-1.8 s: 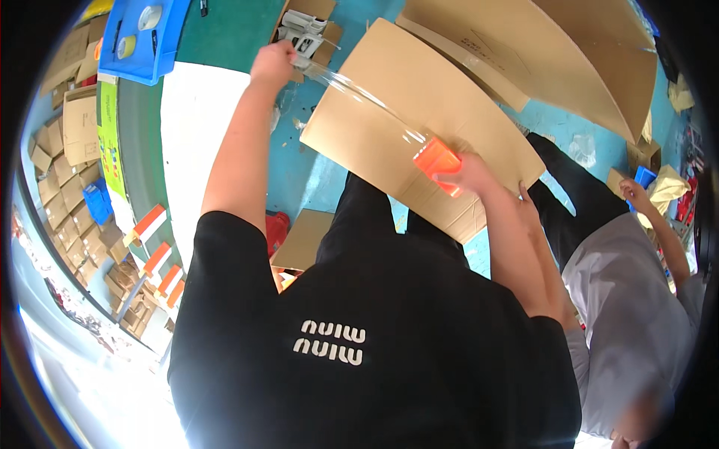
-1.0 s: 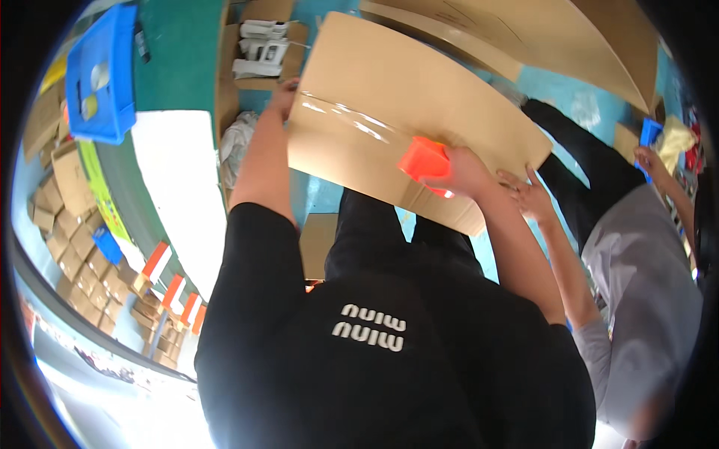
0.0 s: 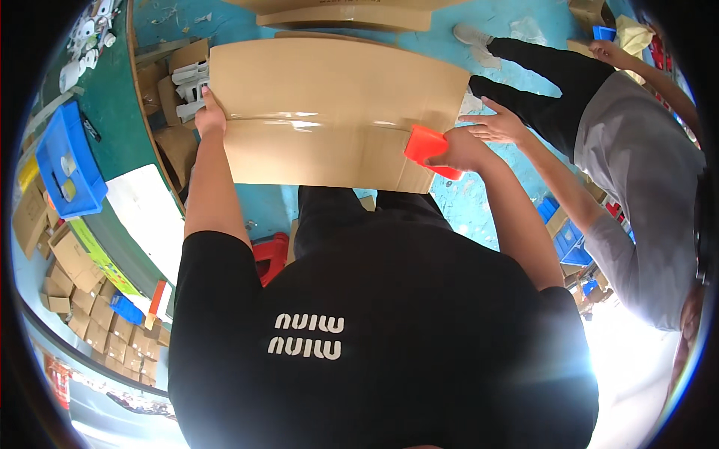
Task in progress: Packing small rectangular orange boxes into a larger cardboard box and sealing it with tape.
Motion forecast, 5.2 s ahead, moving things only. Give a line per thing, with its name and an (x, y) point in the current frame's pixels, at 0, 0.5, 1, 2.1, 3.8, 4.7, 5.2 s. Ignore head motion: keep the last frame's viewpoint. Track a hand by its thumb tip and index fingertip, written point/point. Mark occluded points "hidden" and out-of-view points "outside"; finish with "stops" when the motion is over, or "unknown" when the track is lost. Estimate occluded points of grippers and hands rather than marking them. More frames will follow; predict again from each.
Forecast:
large cardboard box: (335, 114) (341, 114) (332, 116) (329, 126) (330, 142) (340, 134) (294, 175)
orange tape dispenser: (431, 150) (495, 156) (444, 149) (448, 130) (335, 188) (423, 141) (398, 198)
left hand: (206, 85)/(213, 109) (202, 88)/(206, 110) (193, 87)/(199, 107) (295, 163)/(277, 160) (265, 172)/(268, 173) (271, 157)/(281, 163) (288, 170)/(278, 160)
right hand: (433, 166)/(451, 156) (484, 167)/(498, 158) (433, 131)/(436, 131) (436, 125)/(454, 124) (361, 165)/(367, 143) (409, 112)/(422, 100) (428, 132)/(441, 121)

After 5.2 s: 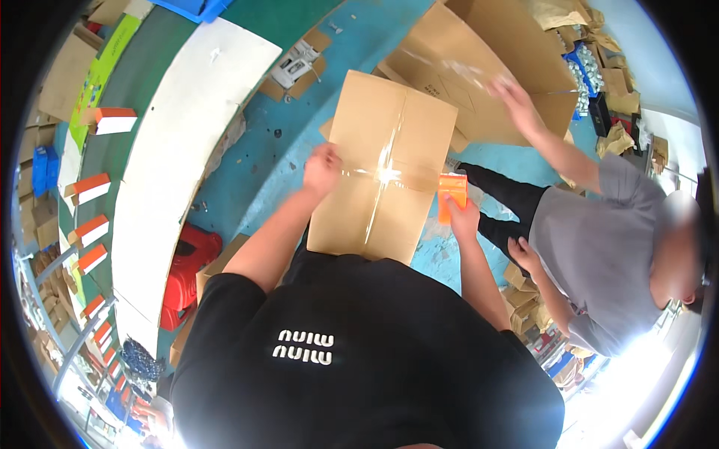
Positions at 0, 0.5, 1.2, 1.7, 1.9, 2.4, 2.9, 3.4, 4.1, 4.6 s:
orange tape dispenser: (452, 195) (328, 184) (217, 48) stops
small orange and white box: (110, 120) (110, 120) (110, 120) (110, 120) (110, 120) (113, 114) (111, 104) (115, 96) (123, 95) (203, 99)
small orange and white box: (90, 187) (90, 187) (90, 187) (90, 187) (90, 187) (90, 187) (90, 187) (90, 187) (90, 187) (95, 159)
left hand: (333, 161)/(330, 149) (329, 179)/(334, 175) (217, 69)/(211, 83) (114, 149)/(116, 143) (110, 116)/(112, 113) (126, 115)/(122, 100) (126, 106)/(122, 90) (124, 102)/(122, 87) (121, 107)/(117, 95) (103, 146)/(90, 162)
right hand: (447, 198)/(452, 200) (382, 169)/(364, 176) (400, 219)/(402, 217) (292, 137)/(288, 130) (170, 90)/(164, 79) (133, 104)/(125, 98) (130, 98)/(121, 87) (132, 96)/(124, 85) (143, 96)/(130, 83) (186, 94)/(195, 66)

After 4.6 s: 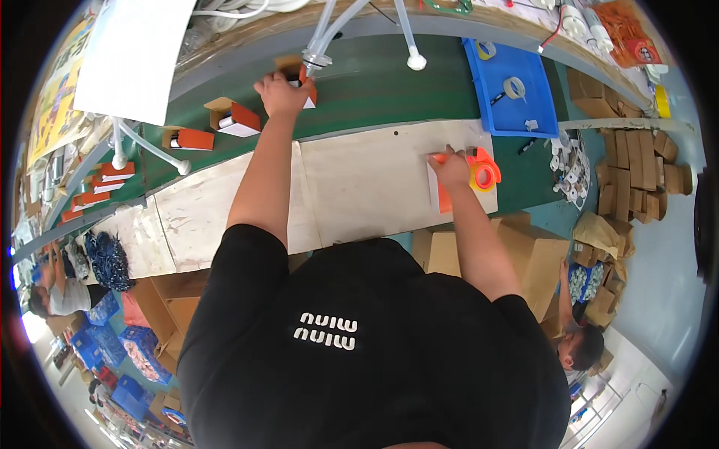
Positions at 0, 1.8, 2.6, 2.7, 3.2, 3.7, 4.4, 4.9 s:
small orange and white box: (299, 85) (368, 182) (372, 183) (385, 191) (429, 183) (432, 188) stops
small orange and white box: (236, 118) (236, 118) (236, 118) (236, 118) (297, 119) (423, 210) (392, 221) (393, 216)
left hand: (315, 84)/(280, 71) (361, 190)/(372, 175) (357, 180)/(358, 159) (330, 160)/(317, 140) (298, 115)/(271, 101) (394, 211)/(391, 192) (370, 214)/(378, 192) (375, 208)/(381, 186)
right hand: (431, 160)/(450, 146) (373, 194)/(372, 168) (375, 197)/(379, 169) (393, 190)/(401, 168) (410, 169)/(432, 152) (401, 198)/(398, 183) (382, 214)/(382, 188) (382, 210)/(383, 186)

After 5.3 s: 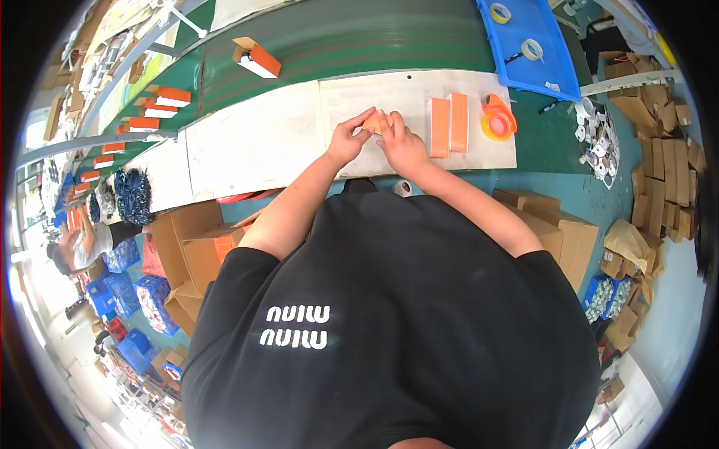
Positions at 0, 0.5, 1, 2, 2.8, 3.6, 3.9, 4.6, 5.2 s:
small orange and white box: (458, 122) (458, 122) (458, 122) (458, 122) (458, 122) (458, 122) (455, 115) (456, 137) (474, 149)
small orange and white box: (439, 126) (439, 126) (439, 126) (439, 126) (439, 126) (439, 126) (439, 126) (439, 126) (454, 141)
small orange and white box: (375, 122) (380, 124) (414, 122) (422, 126) (422, 126) (422, 126) (422, 126) (422, 126) (434, 134)
small orange and white box: (258, 59) (258, 59) (270, 58) (314, 124) (320, 125) (389, 123) (393, 126) (383, 129) (413, 124)
left hand: (374, 130)/(374, 109) (344, 105)/(340, 91) (282, 60)/(267, 48) (314, 135)/(320, 114) (317, 134)/(322, 111) (343, 146)/(346, 134) (392, 136)/(375, 123) (371, 131)/(370, 121) (416, 128)/(408, 123)
right hand: (381, 144)/(382, 114) (391, 136)/(398, 107) (396, 106)/(422, 86) (330, 137)/(326, 108) (330, 142)/(335, 114) (385, 116)/(406, 105) (444, 118)/(472, 107) (443, 144)/(460, 131) (457, 151)/(464, 141)

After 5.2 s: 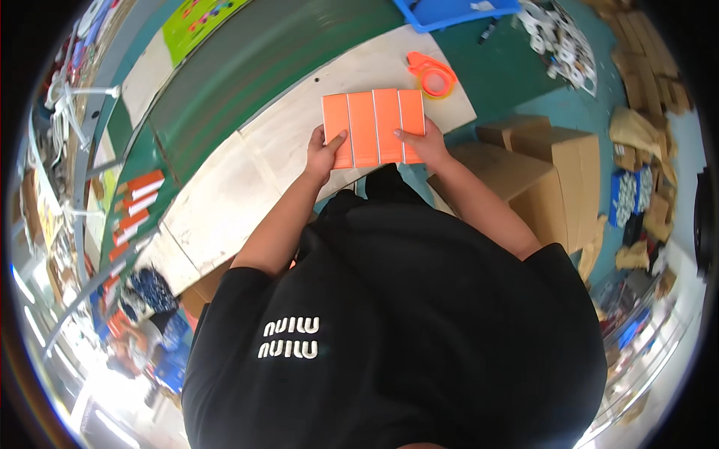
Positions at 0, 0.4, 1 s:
small orange and white box: (412, 126) (510, 224) (512, 264)
small orange and white box: (388, 127) (488, 207) (507, 255)
small orange and white box: (363, 129) (462, 189) (497, 244)
small orange and white box: (337, 131) (428, 159) (484, 228)
left hand: (344, 131)/(337, 126) (440, 184)/(427, 147) (493, 241)/(476, 221)
right hand: (397, 134)/(402, 116) (489, 215)/(513, 200) (506, 256)/(503, 252)

